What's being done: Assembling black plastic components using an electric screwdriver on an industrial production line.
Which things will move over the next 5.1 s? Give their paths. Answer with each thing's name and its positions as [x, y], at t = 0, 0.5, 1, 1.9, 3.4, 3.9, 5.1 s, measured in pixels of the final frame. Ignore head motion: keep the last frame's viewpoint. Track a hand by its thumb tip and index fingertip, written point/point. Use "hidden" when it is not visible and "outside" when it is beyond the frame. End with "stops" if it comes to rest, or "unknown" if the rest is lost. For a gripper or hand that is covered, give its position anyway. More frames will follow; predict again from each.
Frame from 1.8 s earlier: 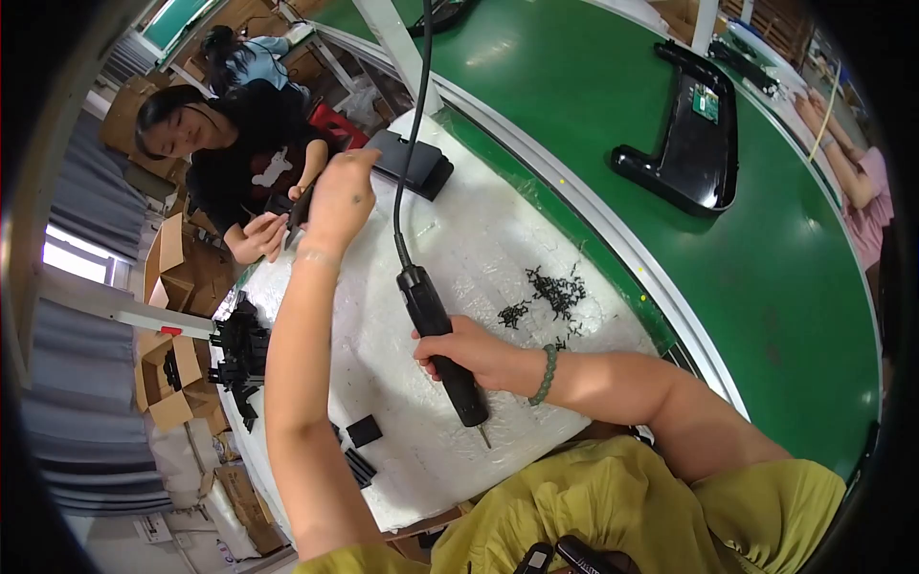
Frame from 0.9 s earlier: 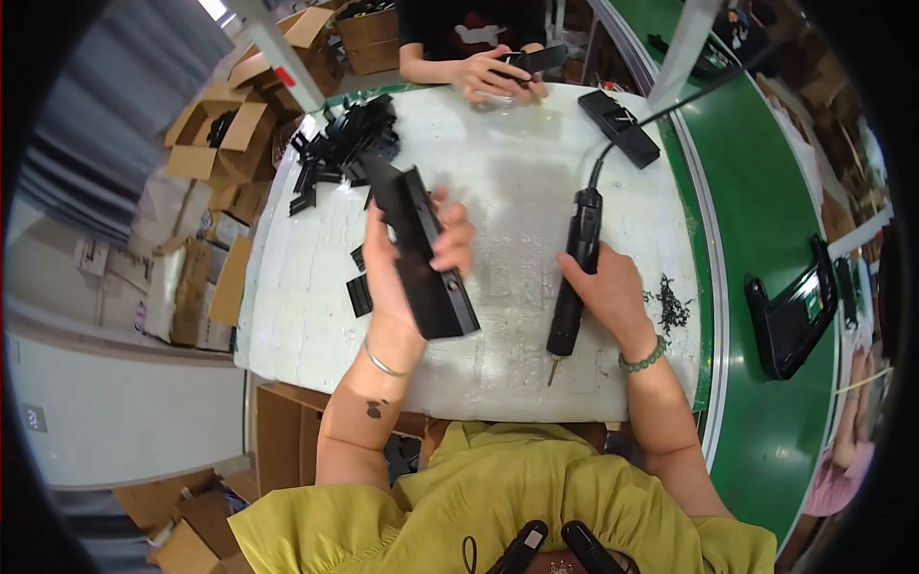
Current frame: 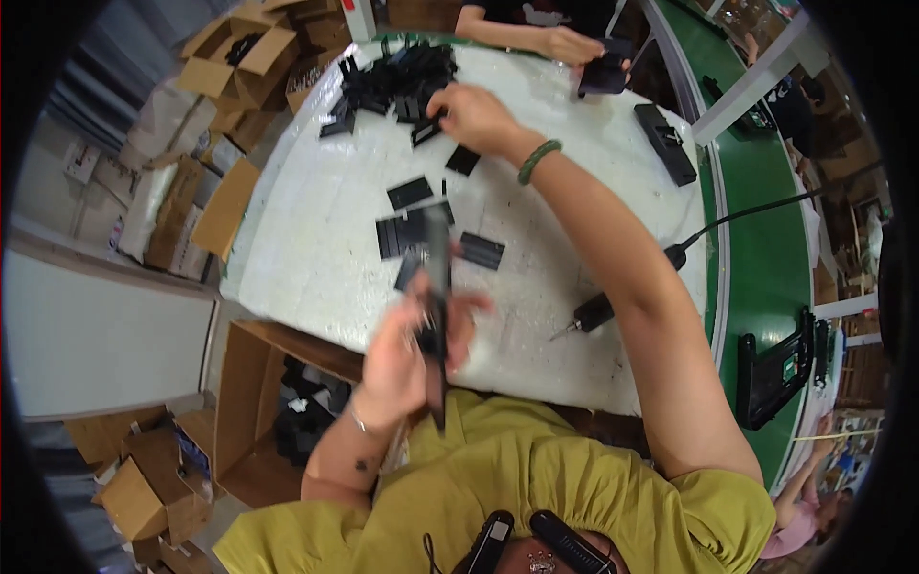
black plastic hinged assembly: [435, 316] [465, 224] [569, 228] [599, 237] [645, 234] [647, 237] [660, 240]
slotted black plastic bracket: [427, 131] [519, 228] [610, 238] [612, 259] [665, 255] stops
left hand: [413, 305]/[457, 258] [443, 237]/[412, 170] [532, 233]/[523, 142] [565, 260]/[584, 164] [609, 241]/[637, 239] [635, 241]/[661, 239] [626, 281]/[655, 263]
right hand: [444, 122]/[435, 114] [555, 232]/[552, 235] [633, 234]/[620, 228] [625, 256]/[634, 254] [665, 279]/[689, 247] [661, 279]/[687, 249] [680, 285]/[703, 257]

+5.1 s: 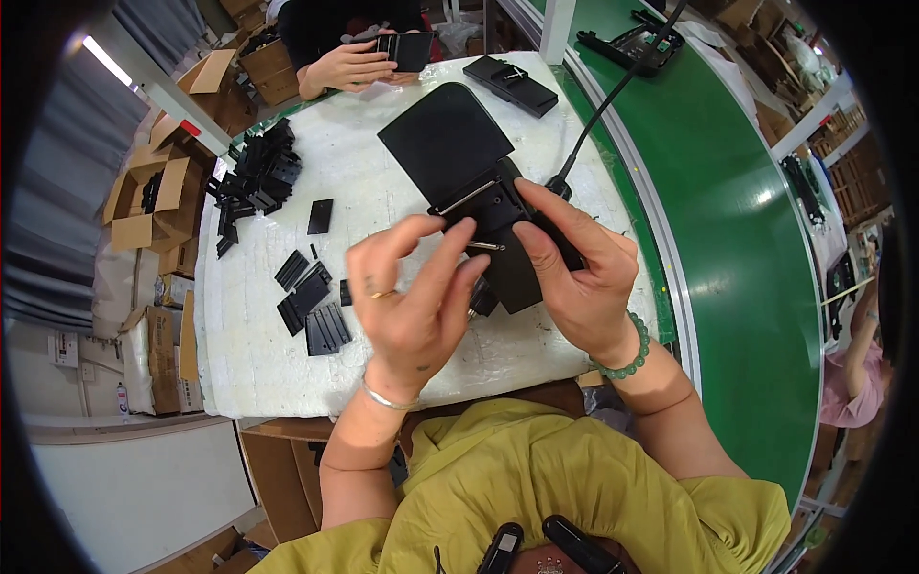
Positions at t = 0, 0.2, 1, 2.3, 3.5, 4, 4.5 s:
black electric screwdriver: [543, 208] [543, 208] [543, 208] [543, 208] [618, 181] [654, 187] [644, 263]
black plastic hinged assembly: [474, 198] [471, 202] [464, 211] [384, 332] [482, 330] stops
slotted black plastic bracket: [488, 211] [484, 214] [483, 210] [375, 341] [478, 326] stops
left hand: [465, 257]/[468, 227] [462, 258]/[468, 237] [460, 254]/[483, 233] [342, 364]/[337, 334] [444, 351]/[425, 309] [505, 270]/[510, 239] [539, 277]/[539, 269]
right hand: [520, 230]/[526, 186] [517, 234]/[522, 190] [511, 240]/[513, 195] [531, 224]/[575, 192] [598, 126]/[610, 110] [635, 150]/[645, 123] [703, 263]/[725, 190]

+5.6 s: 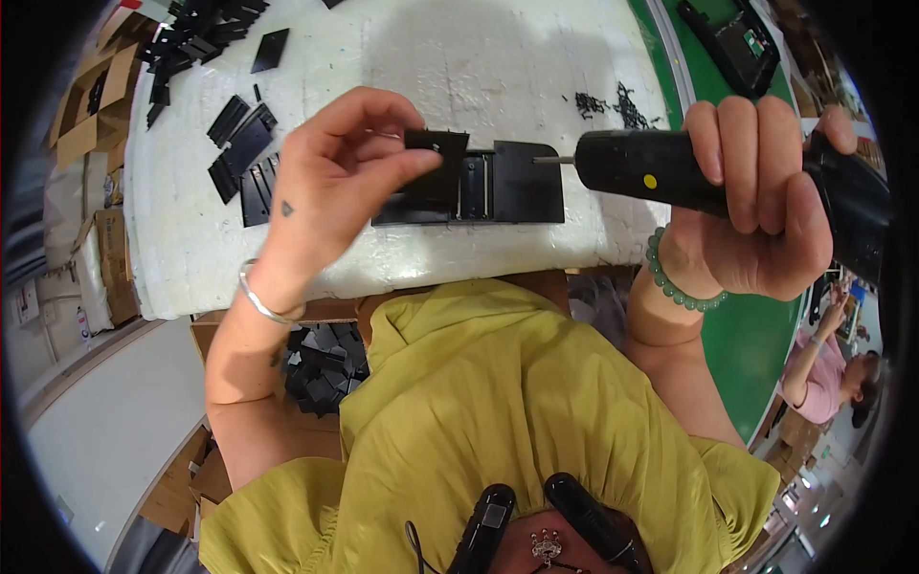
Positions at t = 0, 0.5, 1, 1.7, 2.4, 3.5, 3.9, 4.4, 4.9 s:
black electric screwdriver: [725, 179] [717, 184] [703, 193] [641, 189] [591, 171] [792, 156] [798, 199] [730, 241] [655, 277]
small black plastic cover plate: [435, 162] [474, 189] [471, 194] [479, 195] stops
left hand: [427, 157]/[418, 127] [466, 178]/[454, 154] [465, 168]/[450, 120] [484, 203]/[472, 162] [492, 196]/[482, 157] [567, 133]/[573, 111] [553, 146]/[562, 135] [486, 135]/[488, 48] [498, 185]/[480, 145]
right hand: [801, 214]/[843, 138] [798, 199]/[825, 130] [784, 203]/[825, 116] [597, 169]/[619, 23] [500, 174]/[547, 83] unknown

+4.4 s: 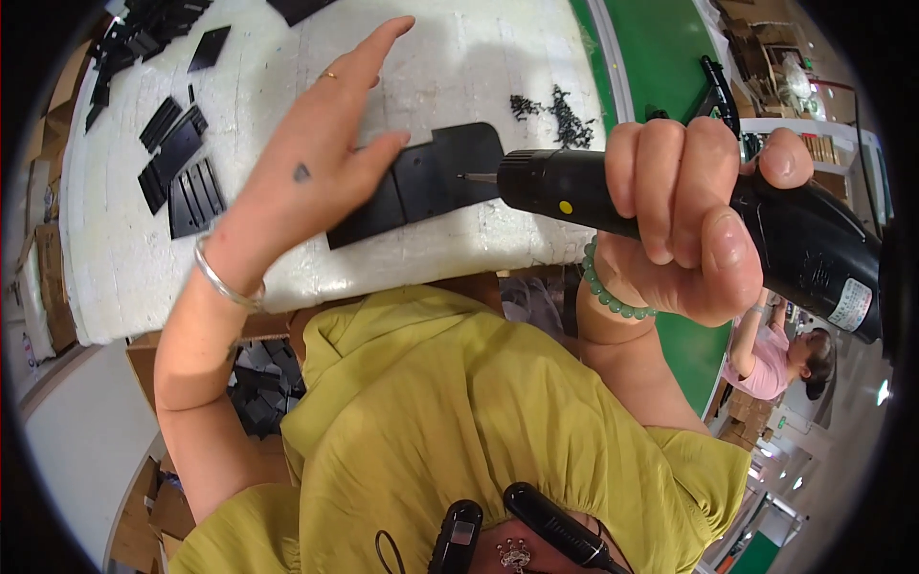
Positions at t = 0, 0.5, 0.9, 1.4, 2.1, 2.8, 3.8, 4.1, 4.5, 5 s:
black electric screwdriver: [689, 215] [610, 259] [606, 259] [677, 168] [611, 152] [639, 144] [675, 154] [667, 146] [665, 149] [670, 158]
black plastic hinged assembly: [419, 184] [419, 184] [419, 184] [387, 61] [444, 150] [90, 243] stops
black plastic hinged assembly: [304, 9] [304, 9] [304, 9] [304, 9] [304, 9] outside [400, 68] [390, 75] [395, 111] [441, 204]
small black plastic cover plate: [428, 181] [428, 181] [428, 181] [350, 66] [381, 218] hidden hidden hidden hidden hidden
left hand: [418, 133]/[427, 43] [428, 185]/[410, 146] [431, 182]/[416, 141] [388, 109]/[375, 54] [286, 271]/[278, 196] [307, 7]/outside [353, 125]/[370, 33] [359, 129]/[352, 59] [362, 159]/[369, 76] [211, 58]/[220, 26]
right hand: [715, 241]/[795, 161] [544, 266]/[616, 182] [497, 266]/[586, 204] [668, 168]/[667, 61] [509, 225]/[509, 89] [618, 121]/[606, 71] [663, 132]/[649, 89] [654, 126]/[639, 83] [659, 126]/[645, 82] [674, 134]/[655, 85]

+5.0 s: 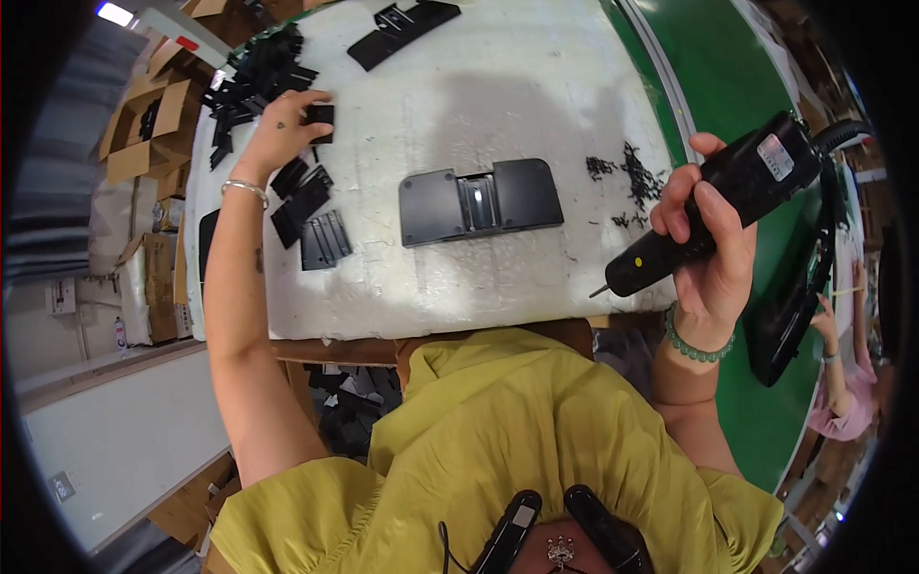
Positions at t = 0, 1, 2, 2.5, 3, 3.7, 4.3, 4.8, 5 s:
black electric screwdriver: [711, 208] [709, 214] [729, 159] [753, 178] [766, 231] [681, 249] [635, 240] [624, 220] [614, 134]
small black plastic cover plate: [319, 123] [478, 203] [526, 260] stops
left hand: [329, 123]/[332, 95] [477, 193]/[473, 163] [534, 264]/[526, 224] [584, 196]/[586, 169] [600, 200]/[605, 189] [512, 238]/[508, 202] [533, 248]/[528, 217] [525, 255]/[507, 205] [504, 258]/[479, 209]
right hand: [707, 186]/[694, 138] [715, 193]/[696, 142] [716, 112]/[728, 101] [748, 147]/[754, 113] [815, 242]/[834, 192] [697, 263]/[719, 182] [578, 235]/[606, 178] [574, 218]/[587, 161] [584, 112]/[576, 69]

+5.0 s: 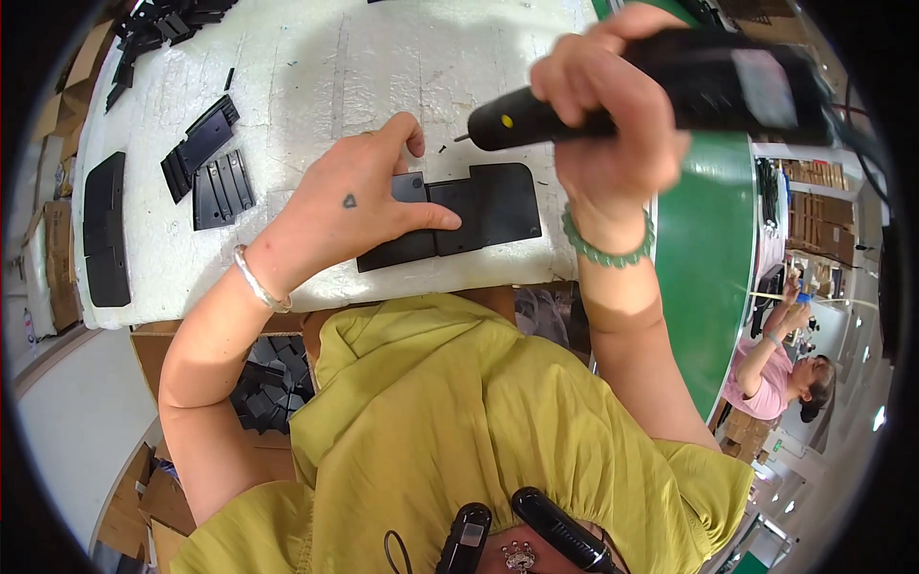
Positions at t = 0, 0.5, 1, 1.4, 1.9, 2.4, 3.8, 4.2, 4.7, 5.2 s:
black electric screwdriver: [646, 95] [673, 125] [707, 207] [716, 257] [655, 312] [629, 345] [686, 221] [615, 196] [626, 177] [711, 212]
black plastic hinged assembly: [105, 230] [105, 230] [105, 230] [105, 230] [105, 230] [105, 230] [105, 230] [105, 230] [159, 433] hidden
black plastic hinged assembly: [449, 217] [449, 217] [449, 217] [449, 217] [449, 217] [449, 217] [566, 210] [85, 238] [166, 408] hidden
small black plastic cover plate: [454, 217] [454, 217] [454, 217] [454, 217] [454, 217] [454, 217] [553, 231] hidden hidden hidden
left hand: [437, 214]/[411, 156] [437, 161]/[436, 145] [466, 174]/[464, 160] [473, 195]/[473, 177] [446, 217]/[435, 162] [455, 222]/[434, 175] [347, 235]/[364, 164] [74, 273]/[81, 256] [116, 447]/[109, 431] [398, 10]/outside
right hand: [620, 61]/[619, 14] [666, 105]/[667, 23] [787, 270]/[835, 208] [774, 330]/[839, 256] [633, 327]/[692, 249] [537, 357]/[617, 298] [612, 260]/[626, 137] [607, 180]/[593, 118] [611, 171]/[592, 116] [682, 201]/[673, 144]

